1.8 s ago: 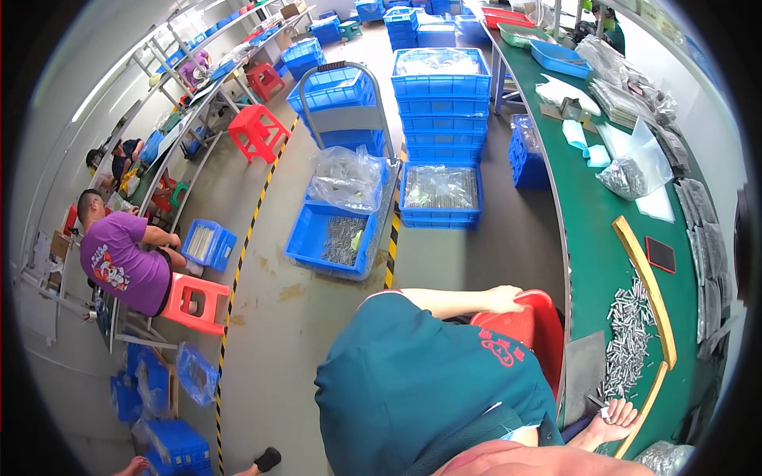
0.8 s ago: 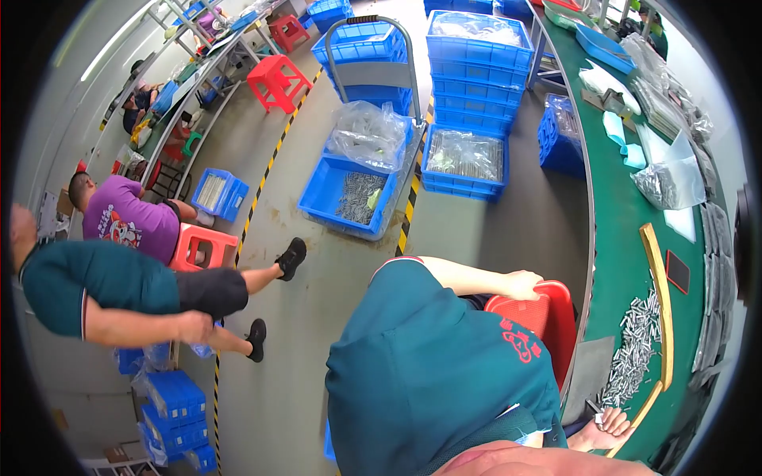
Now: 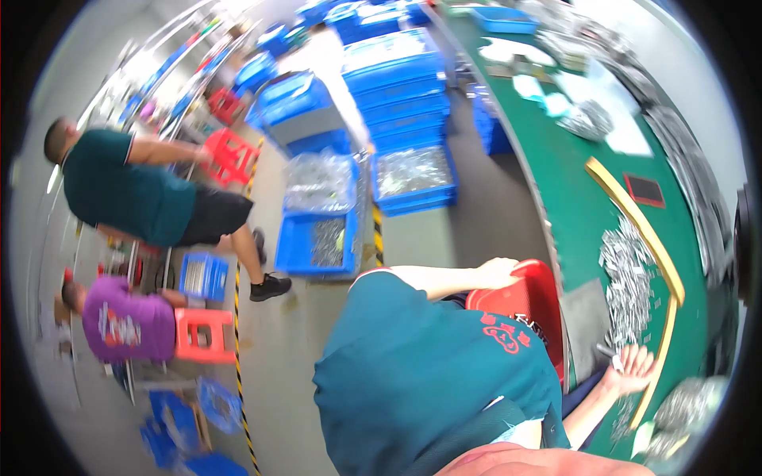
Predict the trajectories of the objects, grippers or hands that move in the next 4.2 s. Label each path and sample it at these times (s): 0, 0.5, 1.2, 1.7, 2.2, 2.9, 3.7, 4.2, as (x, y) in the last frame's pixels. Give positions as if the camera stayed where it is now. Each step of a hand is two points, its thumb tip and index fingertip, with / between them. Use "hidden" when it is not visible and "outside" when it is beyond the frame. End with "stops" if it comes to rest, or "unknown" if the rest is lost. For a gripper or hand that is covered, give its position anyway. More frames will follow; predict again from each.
small blade tool with white-wrapped handle: (614, 358) (608, 350) (611, 341) (612, 340) (606, 342) (607, 339) (608, 341) (606, 351)
small metal pin: hidden hidden (596, 281) (583, 305) (578, 314) (578, 317) (576, 321) hidden
left hand: (518, 280)/(518, 272) (519, 278)/(523, 264) (593, 282)/(597, 279) (580, 307)/(584, 299) (573, 316)/(575, 307) (572, 318)/(574, 311) (568, 323)/(574, 316) (551, 343)/(549, 334)
right hand: (658, 358)/(639, 376) (648, 354)/(622, 362) (652, 354)/(620, 350) (651, 352)/(619, 352) (640, 335)/(615, 352) (642, 334)/(617, 350) (641, 337)/(615, 352) (648, 345)/(629, 366)

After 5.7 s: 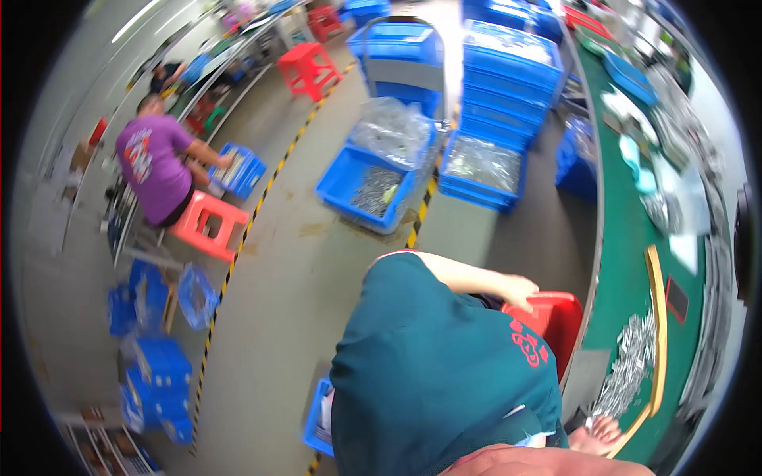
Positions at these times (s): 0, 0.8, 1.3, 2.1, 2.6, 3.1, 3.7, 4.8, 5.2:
right hand: (623, 433)/(604, 440) (615, 433)/(593, 436) (614, 434)/(592, 438) (611, 447)/(591, 448) (598, 474)/(586, 461) (600, 469)/(586, 459) (612, 427)/(588, 429) (610, 436)/(588, 436) unknown

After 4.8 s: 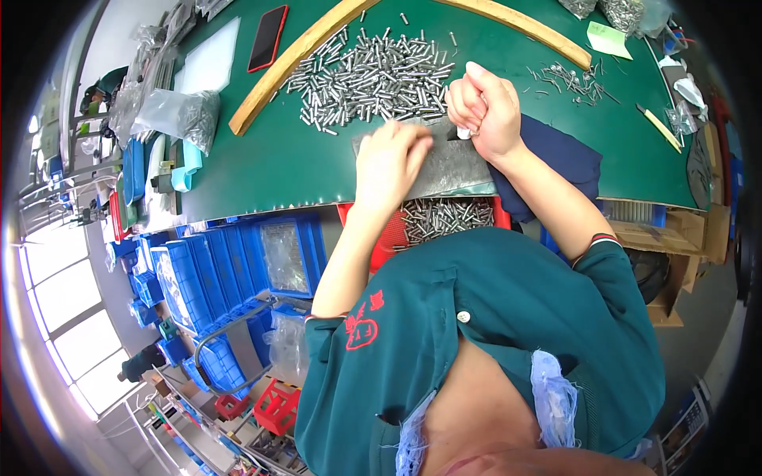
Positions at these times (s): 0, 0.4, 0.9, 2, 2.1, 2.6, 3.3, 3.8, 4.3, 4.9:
small blade tool with white-wrapped handle: (462, 132) (462, 132) (462, 132) (452, 155) (452, 152) (455, 139) (458, 144) (448, 153) (453, 139) (453, 143)
small metal pin: hidden hidden hidden hidden hidden hidden hidden hidden (403, 116) (426, 153)
left hand: (431, 149)/(426, 146) (418, 136)/(415, 130) (428, 142)/(420, 134) (423, 171)/(416, 169) (423, 169)/(416, 167) (427, 122)/(425, 116) (426, 161)/(419, 161) (428, 166)/(421, 165) (399, 122)/(393, 118) (419, 160)/(411, 160)

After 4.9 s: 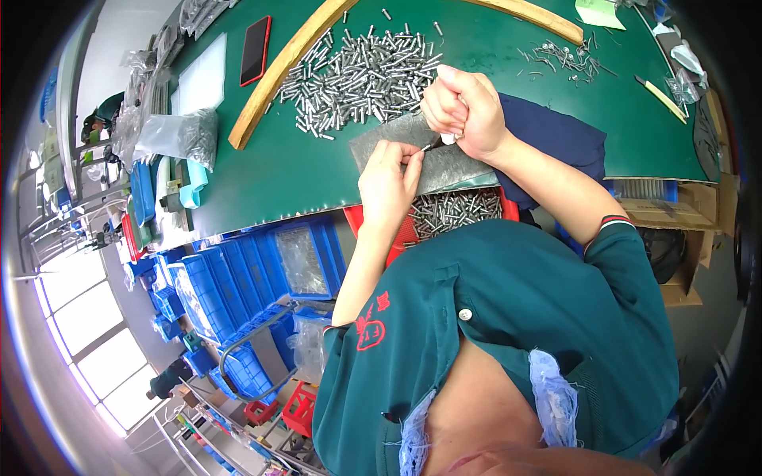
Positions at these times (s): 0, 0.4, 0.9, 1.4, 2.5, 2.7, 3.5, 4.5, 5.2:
small metal pin: hidden hidden hidden hidden hidden hidden hidden (426, 154) (442, 172)
left hand: (419, 156)/(411, 157) (425, 162)/(417, 161) (393, 117)/(387, 112) (424, 155)/(415, 156) (421, 154)/(413, 153) (422, 153)/(414, 153) (398, 138)/(387, 137) (422, 162)/(413, 163) (435, 173)/(424, 169)
right hand: (446, 68)/(469, 115) (432, 80)/(456, 122) (444, 57)/(467, 101) (446, 69)/(470, 114) (441, 66)/(466, 108) (444, 64)/(468, 109) (447, 50)/(443, 92) (453, 65)/(474, 117) (451, 68)/(470, 119)

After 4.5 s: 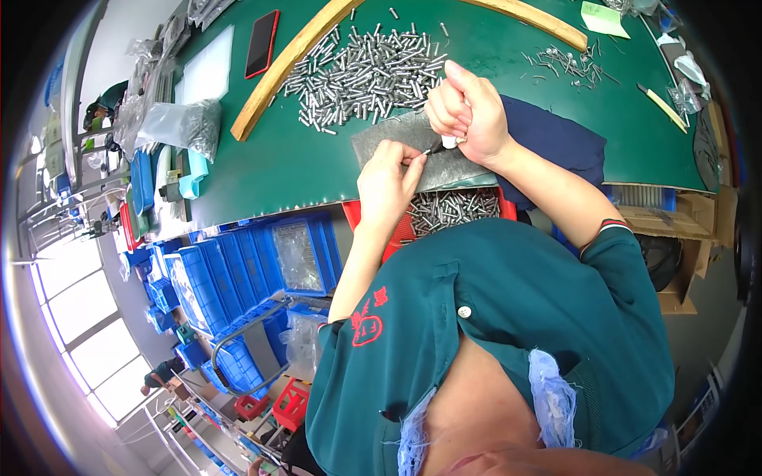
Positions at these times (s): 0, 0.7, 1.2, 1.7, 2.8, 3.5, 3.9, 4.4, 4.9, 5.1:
small metal pin: (426, 152) (442, 170) hidden hidden hidden hidden hidden hidden hidden hidden
small metal pin: hidden hidden hidden hidden hidden (423, 146) (438, 171) (432, 151) stops
left hand: (422, 160)/(413, 161) (434, 171)/(424, 167) (398, 139)/(391, 139) (422, 162)/(415, 163) (396, 127)/(387, 128) (421, 157)/(411, 159) (435, 174)/(426, 170) (392, 113)/(379, 115) (388, 112)/(380, 111) (420, 138)/(410, 134)

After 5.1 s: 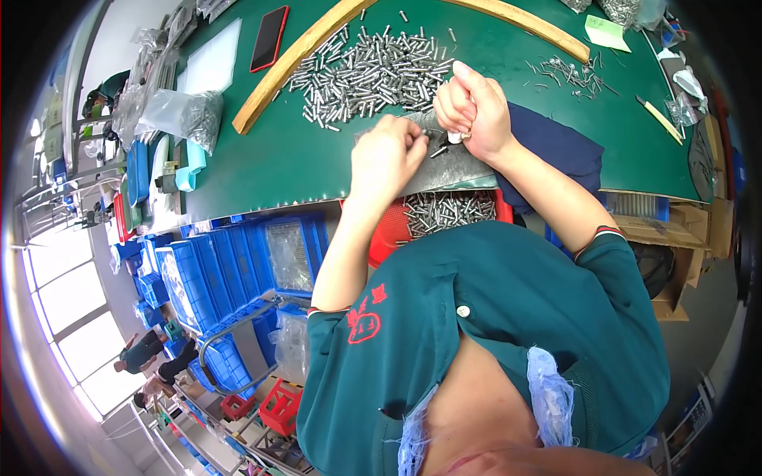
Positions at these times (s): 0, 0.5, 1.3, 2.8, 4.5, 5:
small metal pin: hidden hidden (416, 132) (434, 149) hidden hidden
left hand: (423, 139)/(413, 135) (441, 159)/(426, 144) (434, 157)/(428, 153) (426, 155)/(419, 155) (409, 116)/(399, 112) (421, 156)/(425, 148)
right hand: (463, 63)/(480, 114) (470, 60)/(484, 113) (470, 73)/(485, 125) (455, 96)/(471, 141) (474, 58)/(486, 106) (472, 62)/(486, 111)

